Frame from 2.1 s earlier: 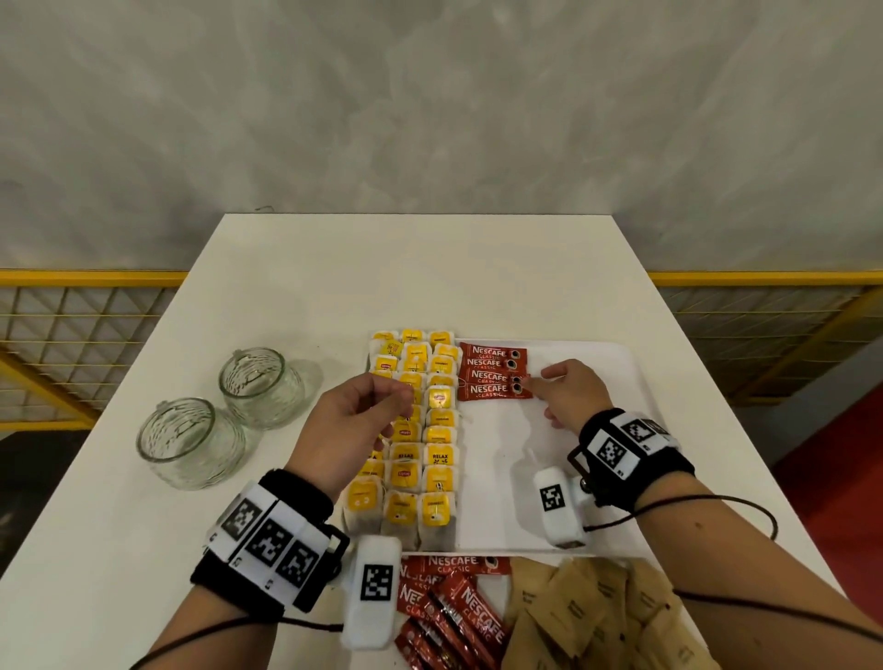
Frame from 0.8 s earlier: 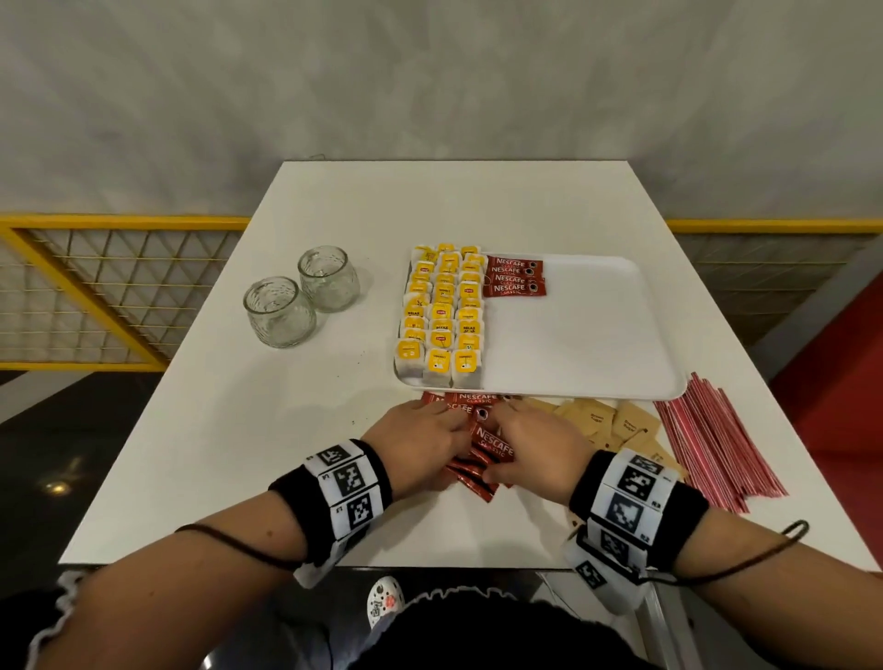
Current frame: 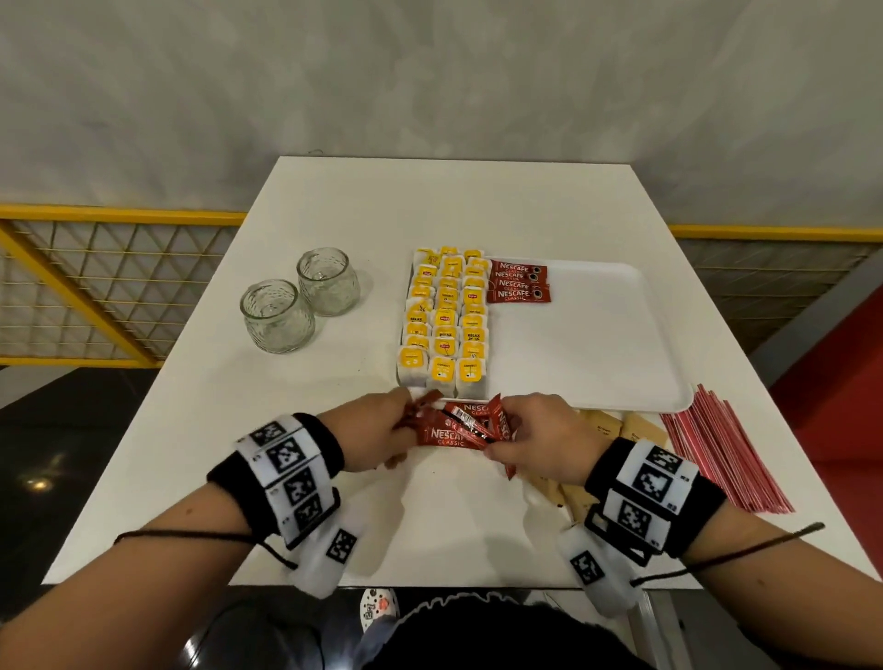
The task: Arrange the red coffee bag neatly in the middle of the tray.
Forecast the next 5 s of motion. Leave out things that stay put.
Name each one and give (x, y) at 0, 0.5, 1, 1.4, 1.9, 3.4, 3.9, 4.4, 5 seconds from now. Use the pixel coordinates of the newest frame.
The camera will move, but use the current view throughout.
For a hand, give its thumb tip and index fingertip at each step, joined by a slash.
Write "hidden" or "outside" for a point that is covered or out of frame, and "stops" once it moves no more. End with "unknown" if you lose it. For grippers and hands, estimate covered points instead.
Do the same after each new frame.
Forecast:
red Nescafe coffee sachet: hidden (507, 355) (516, 341) (523, 317) (532, 313) (524, 276) stops
red Nescafe coffee sachet: hidden hidden hidden hidden hidden (517, 311) (513, 289) (525, 287) (521, 323)
left hand: (413, 429)/(410, 426) (468, 337)/(471, 356) (511, 342)/(497, 354) (502, 316)/(487, 329) (449, 300)/(458, 298) (503, 316)/(501, 325) (508, 281)/(504, 283) (486, 278)/(466, 270) (470, 290)/(475, 291)
right hand: (481, 449)/(488, 436) (481, 376)/(484, 377) (503, 355)/(504, 355) (535, 314)/(540, 320) (561, 312)/(558, 321) (521, 300)/(530, 273) (521, 298)/(516, 293) (555, 295)/(557, 295) (549, 319)/(559, 318)

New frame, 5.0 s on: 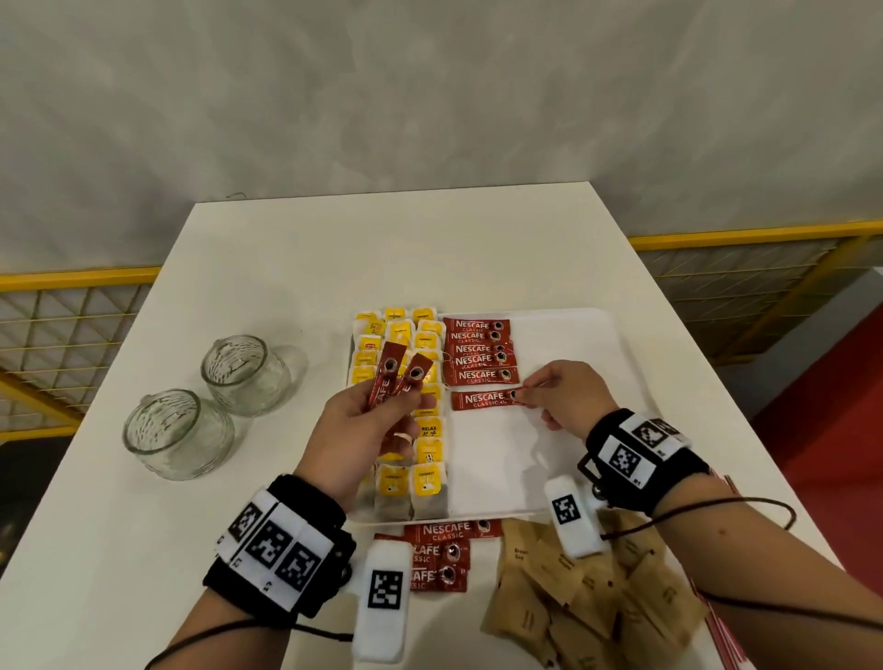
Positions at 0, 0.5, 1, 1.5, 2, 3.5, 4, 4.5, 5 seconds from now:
red Nescafe coffee sachet: (410, 387) (419, 402) (441, 405) (455, 406) (419, 400) (377, 424) (369, 396) (479, 377) (491, 417)
red Nescafe coffee sachet: (386, 378) (393, 394) (378, 397) (385, 394) (368, 382) (330, 416) (322, 391) (378, 356) (411, 392)
left hand: (414, 394)/(421, 389) (424, 406)/(422, 423) (416, 413)/(420, 419) (421, 401)/(419, 429) (397, 396)/(392, 404) (344, 421)/(337, 413) (339, 389)/(332, 387) (375, 369)/(367, 365) (408, 399)/(410, 403)
right hand: (517, 394)/(528, 391) (495, 374)/(514, 369) (477, 385)/(475, 387) (480, 395)/(476, 393) (516, 378)/(519, 378) (389, 439)/(390, 413) (392, 400)/(391, 392) (520, 377)/(517, 371) (515, 416)/(536, 402)

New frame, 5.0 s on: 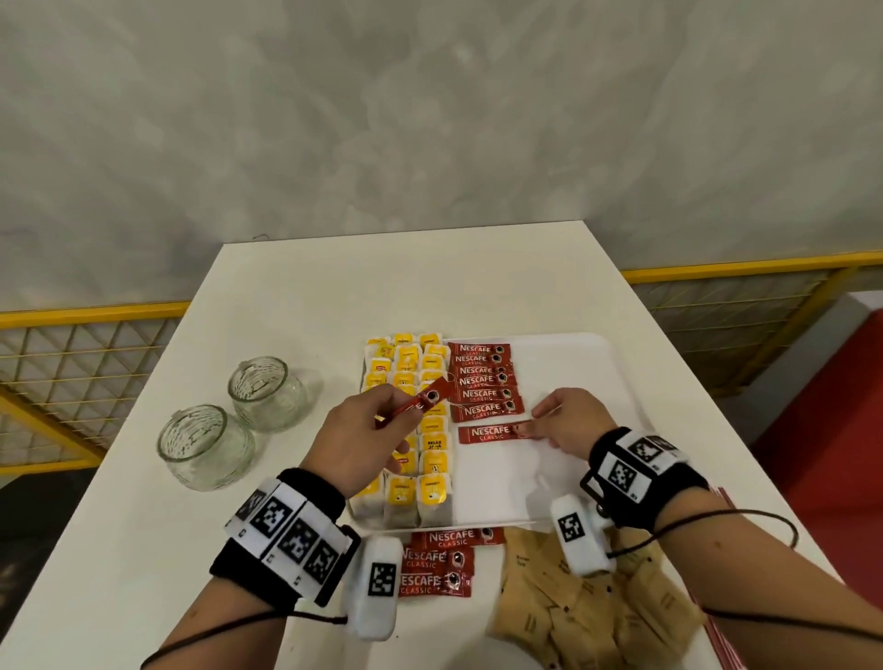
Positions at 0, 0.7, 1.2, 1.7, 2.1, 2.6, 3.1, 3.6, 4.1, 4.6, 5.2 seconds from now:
red Nescafe coffee sachet: (418, 403) (446, 416) (473, 411) (506, 447) (496, 437) stops
red Nescafe coffee sachet: (459, 537) (459, 537) (459, 537) (459, 537) (459, 537) (444, 537) (447, 566) (450, 528) (467, 449) (515, 473) (496, 457)
red Nescafe coffee sachet: (432, 558) (432, 558) (432, 558) (432, 558) (432, 558) (436, 565) (431, 602) (426, 525) (420, 437) (405, 392) (408, 396)
red Nescafe coffee sachet: (429, 584) (429, 584) (429, 584) (429, 584) (429, 584) (437, 584) (436, 622) (419, 532) (400, 434) (387, 392) (395, 396)
left hand: (415, 411)/(417, 414) (457, 424)/(437, 376) (439, 413)/(448, 408) (430, 434)/(435, 430) (416, 435)/(420, 429) (425, 581)/(427, 558) (431, 634)/(430, 577) (382, 560)/(393, 554) (463, 445)/(434, 464) (427, 393)/(416, 408) (424, 399)/(421, 406)
right hand: (516, 431)/(536, 419) (467, 402)/(465, 397) (512, 397)/(507, 394) (531, 440)/(542, 431) (517, 432)/(537, 423) (469, 551)/(461, 542) (462, 586)/(471, 558) (473, 568)/(481, 550) (484, 486)/(496, 489) (552, 463)/(549, 465) (525, 438)/(538, 443)

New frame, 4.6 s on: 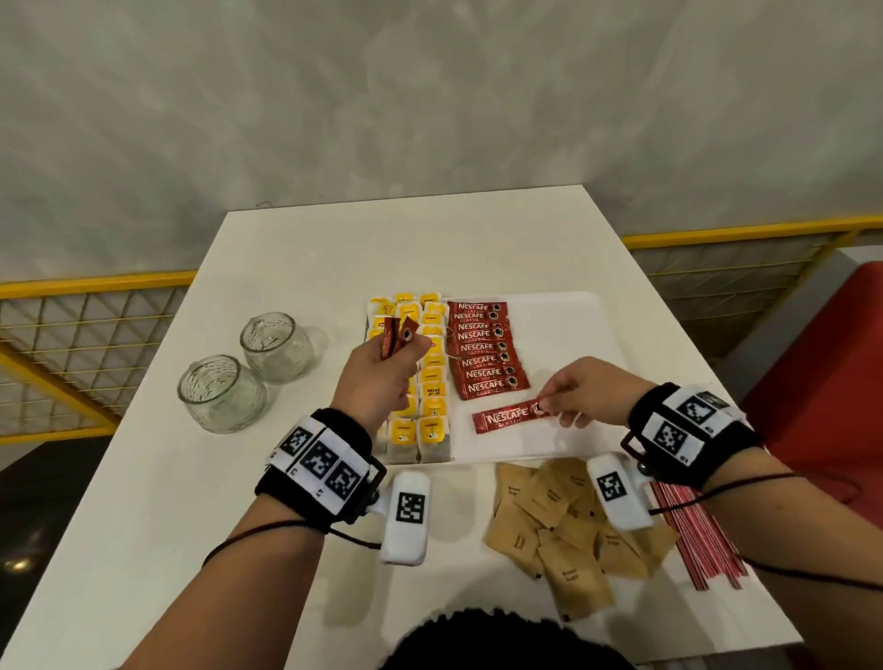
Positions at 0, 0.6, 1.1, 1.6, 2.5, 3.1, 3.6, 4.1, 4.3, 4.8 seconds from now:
red Nescafe coffee sachet: (509, 416) (491, 402) stops
red Nescafe coffee sachet: (406, 336) (409, 341) (469, 348) (466, 357) (494, 420) stops
red Nescafe coffee sachet: (389, 337) (396, 340) (419, 350) (416, 351) (411, 353) (454, 367) (471, 369) (509, 440) (506, 442) (503, 435)
left hand: (426, 337)/(415, 350) (424, 344)/(421, 351) (454, 357)/(454, 366) (453, 358)/(449, 374) (420, 348)/(426, 356) (472, 404)/(468, 363) (445, 369)/(445, 372) stops
right hand: (543, 405)/(540, 407) (519, 385)/(531, 389) (492, 324)/(499, 343) (495, 345)/(496, 349) (514, 409)/(533, 401) (479, 334)/(476, 356) (496, 360)/(495, 348) (536, 422)/(537, 422) (530, 432)/(537, 425) (527, 389)/(536, 389)

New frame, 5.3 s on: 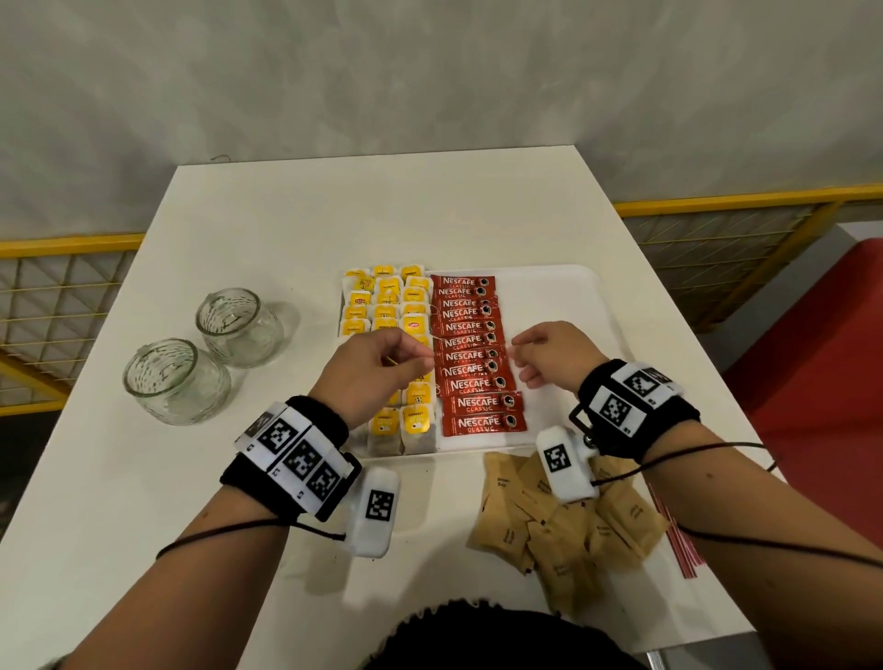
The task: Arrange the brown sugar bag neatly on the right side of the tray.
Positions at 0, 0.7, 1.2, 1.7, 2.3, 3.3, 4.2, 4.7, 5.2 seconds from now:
brown sugar packet: hidden hidden hidden hidden (575, 496) (567, 494) (515, 342) (529, 291) (514, 288)
brown sugar packet: hidden (546, 494) (573, 533) (557, 493) (509, 460) (493, 448) (482, 336) (453, 286) (449, 298)
brown sugar packet: hidden (502, 542) (502, 512) (502, 457) (465, 428) (450, 415) (450, 332) (421, 281) (418, 295)
left hand: (432, 357)/(430, 359) (512, 527)/(467, 525) (501, 482)/(485, 489) (538, 460)/(524, 439) (487, 433)/(485, 420) (483, 421)/(479, 400) (488, 333)/(465, 310) (445, 284)/(440, 276) (449, 296)/(440, 286)
right hand: (511, 351)/(513, 348) (529, 515)/(550, 469) (568, 549)/(545, 485) (556, 487)/(561, 448) (558, 519)/(561, 459) (556, 505)/(553, 467) (512, 339)/(519, 334) (533, 284)/(538, 282) (518, 279)/(523, 282)

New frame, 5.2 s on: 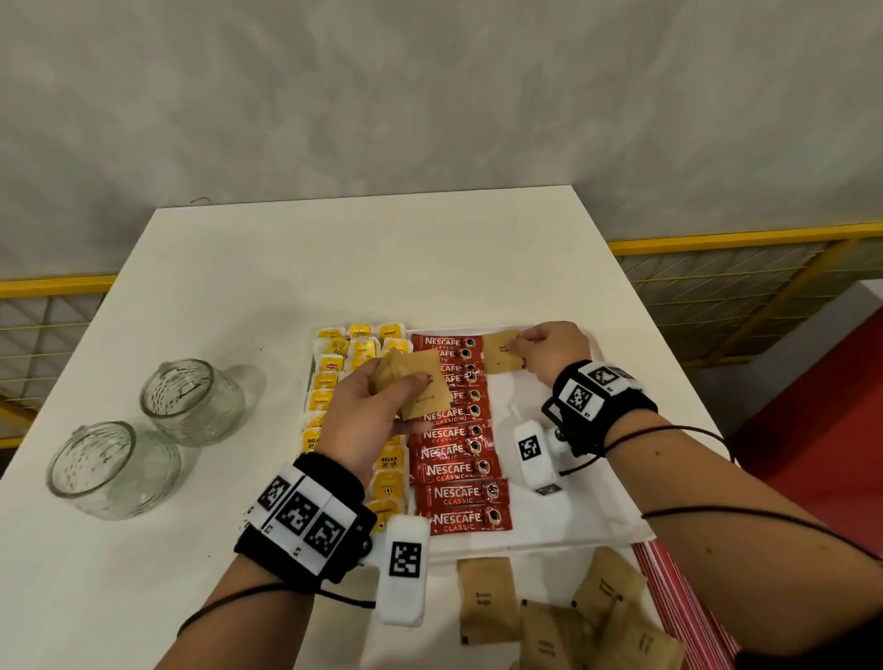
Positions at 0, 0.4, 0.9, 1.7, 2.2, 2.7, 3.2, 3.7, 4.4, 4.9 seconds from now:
brown sugar packet: (421, 383) (440, 389) (458, 388) (538, 349) stops
brown sugar packet: (389, 372) (397, 382) (413, 391) (430, 386) (436, 395) (463, 407) (472, 392) (481, 380) (512, 386) (512, 395)
left hand: (423, 374)/(415, 359) (436, 384)/(421, 367) (448, 391)/(435, 376) (431, 389)/(428, 370) (442, 396)/(427, 377) (447, 388)/(444, 395) (444, 380)/(452, 373) (470, 406)/(470, 411) (427, 405)/(427, 411) (469, 461)/(470, 459)
right hand: (508, 339)/(513, 342) (462, 350)/(464, 355) (465, 397)/(477, 381) (544, 340)/(548, 346) (538, 338)/(549, 344) (462, 380)/(459, 372) (492, 410)/(496, 401) (495, 388)/(496, 384) (520, 379)/(523, 384) (522, 423)/(530, 412)

